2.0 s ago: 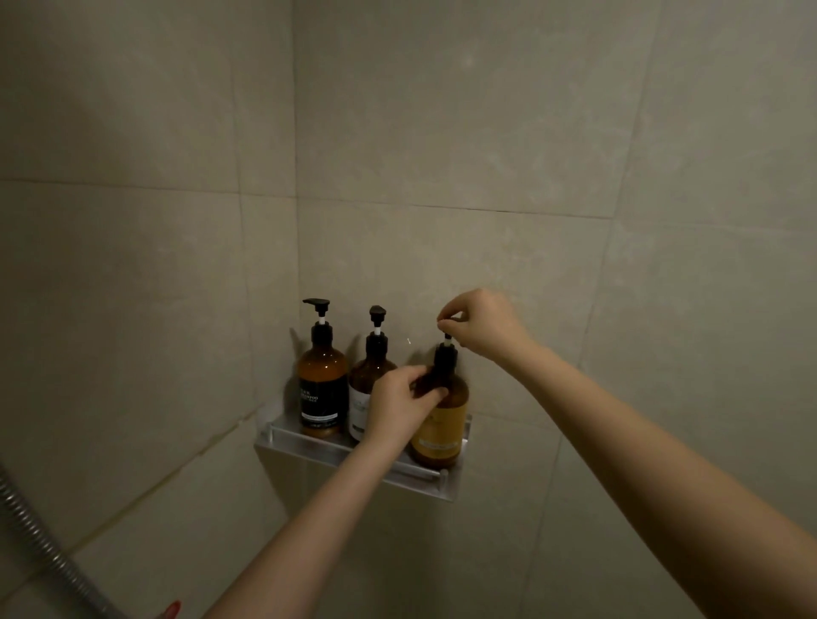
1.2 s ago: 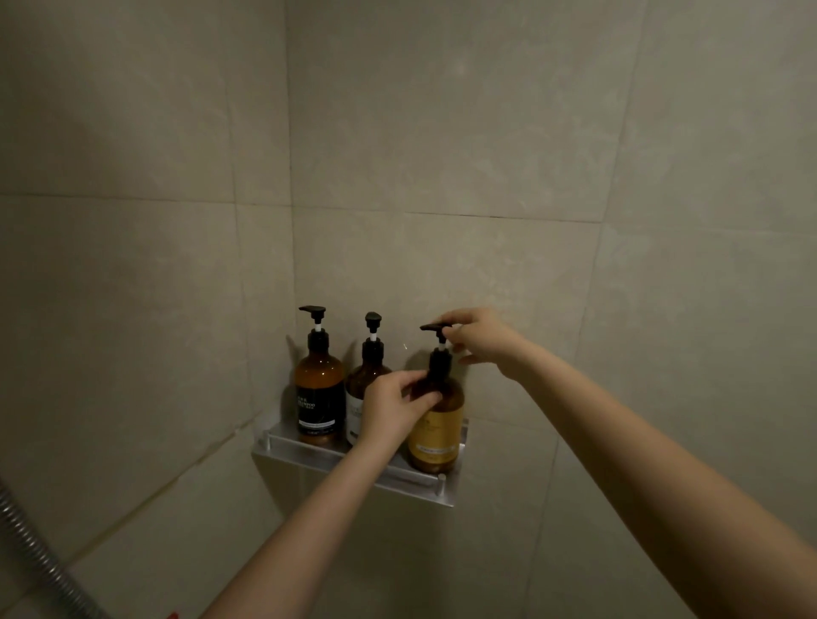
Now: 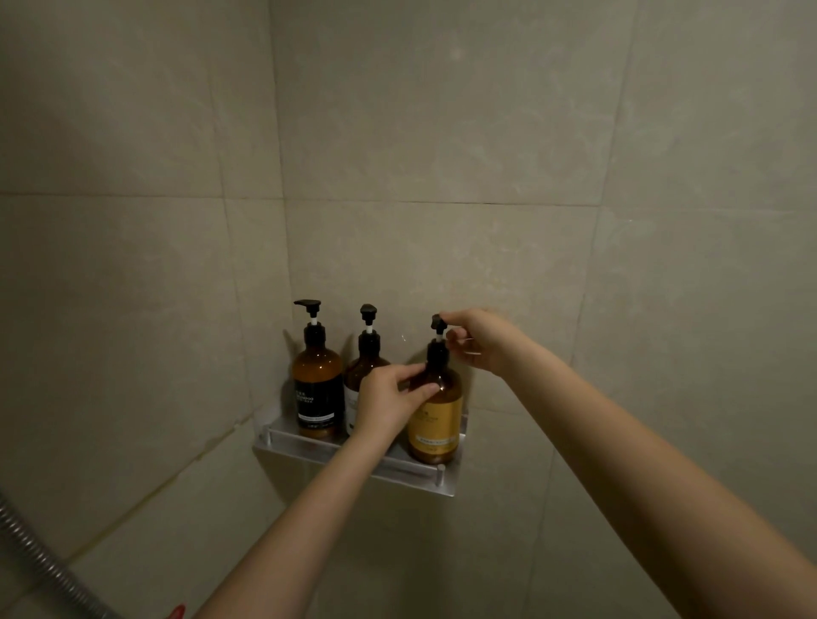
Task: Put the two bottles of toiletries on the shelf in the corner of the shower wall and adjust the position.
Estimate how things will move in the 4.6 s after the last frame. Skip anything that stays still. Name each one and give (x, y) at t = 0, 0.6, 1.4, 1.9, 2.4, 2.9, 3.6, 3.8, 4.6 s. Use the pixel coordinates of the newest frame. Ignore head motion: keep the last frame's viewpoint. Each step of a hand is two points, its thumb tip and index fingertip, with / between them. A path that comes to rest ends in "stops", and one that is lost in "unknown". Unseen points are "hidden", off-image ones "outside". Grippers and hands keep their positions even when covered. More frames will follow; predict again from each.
amber pump bottle with white label: (360, 385) (360, 385) (365, 393) (367, 393) (369, 394) (370, 395) stops
left hand: (432, 386)/(422, 359) (358, 353)/(349, 339) (367, 377)/(354, 356) (367, 379)/(353, 355) (368, 379)/(354, 355) (365, 381)/(353, 357) (358, 375)/(349, 351) (301, 361)/(298, 345) (307, 376)/(292, 356)
right hand: (437, 316)/(442, 323) (373, 287)/(387, 291) (369, 309)/(363, 303) (375, 311)/(362, 304) (372, 312)/(357, 310) (356, 304)/(363, 309) (350, 293)/(353, 302) (310, 288)/(322, 292) (310, 305)/(299, 302)

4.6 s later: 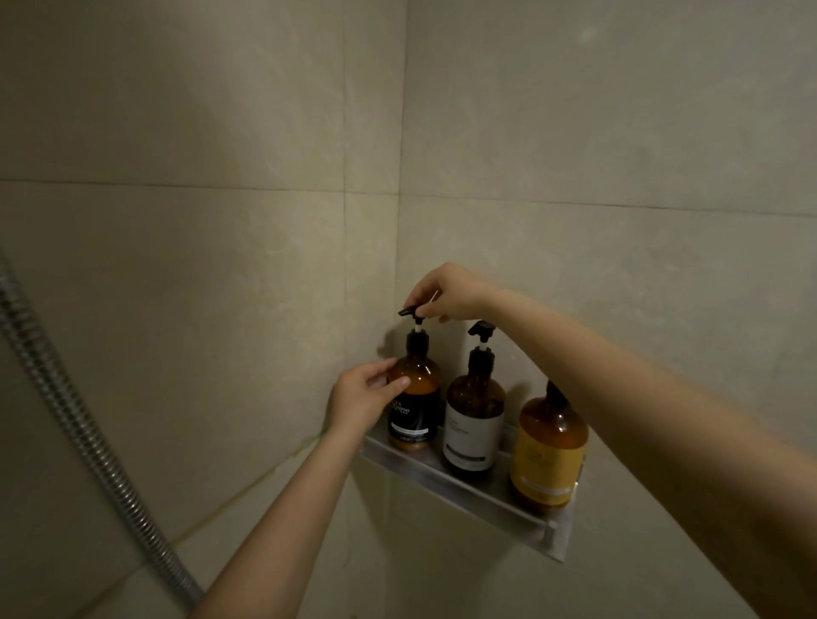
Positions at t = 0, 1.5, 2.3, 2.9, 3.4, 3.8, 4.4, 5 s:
amber pump bottle with black label: (415, 394) (414, 394) (425, 402) stops
left hand: (405, 384)/(390, 360) (407, 382)/(394, 358) (431, 389)/(410, 355) (432, 386)/(415, 356) (431, 388)/(417, 356) (427, 386)/(414, 355) (437, 385)/(414, 352) (429, 399)/(418, 363)
right hand: (417, 310)/(404, 304) (523, 257)/(512, 262) (546, 461)/(567, 416) (545, 447)/(570, 402) (539, 457)/(568, 404) (534, 461)/(564, 405) (507, 285)/(498, 278) (430, 311)/(426, 304)

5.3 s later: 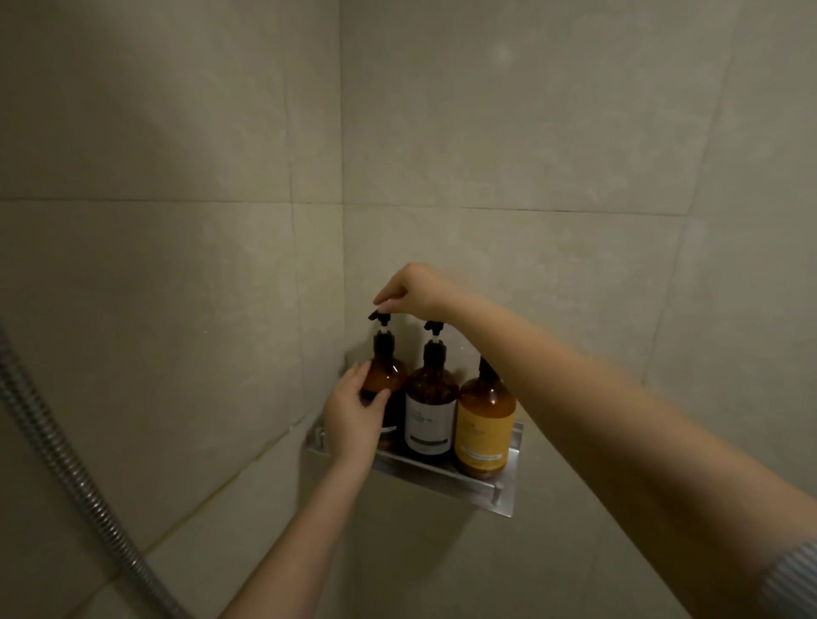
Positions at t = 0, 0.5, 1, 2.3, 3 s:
left hand: (386, 389)/(369, 358) (441, 396)/(422, 366) (452, 399)/(437, 368) (363, 359)/(353, 344) (378, 373)/(364, 354)
right hand: (381, 305)/(377, 299) (427, 316)/(425, 314) (460, 295)/(456, 295) (501, 436)/(510, 394) (493, 435)/(505, 393)

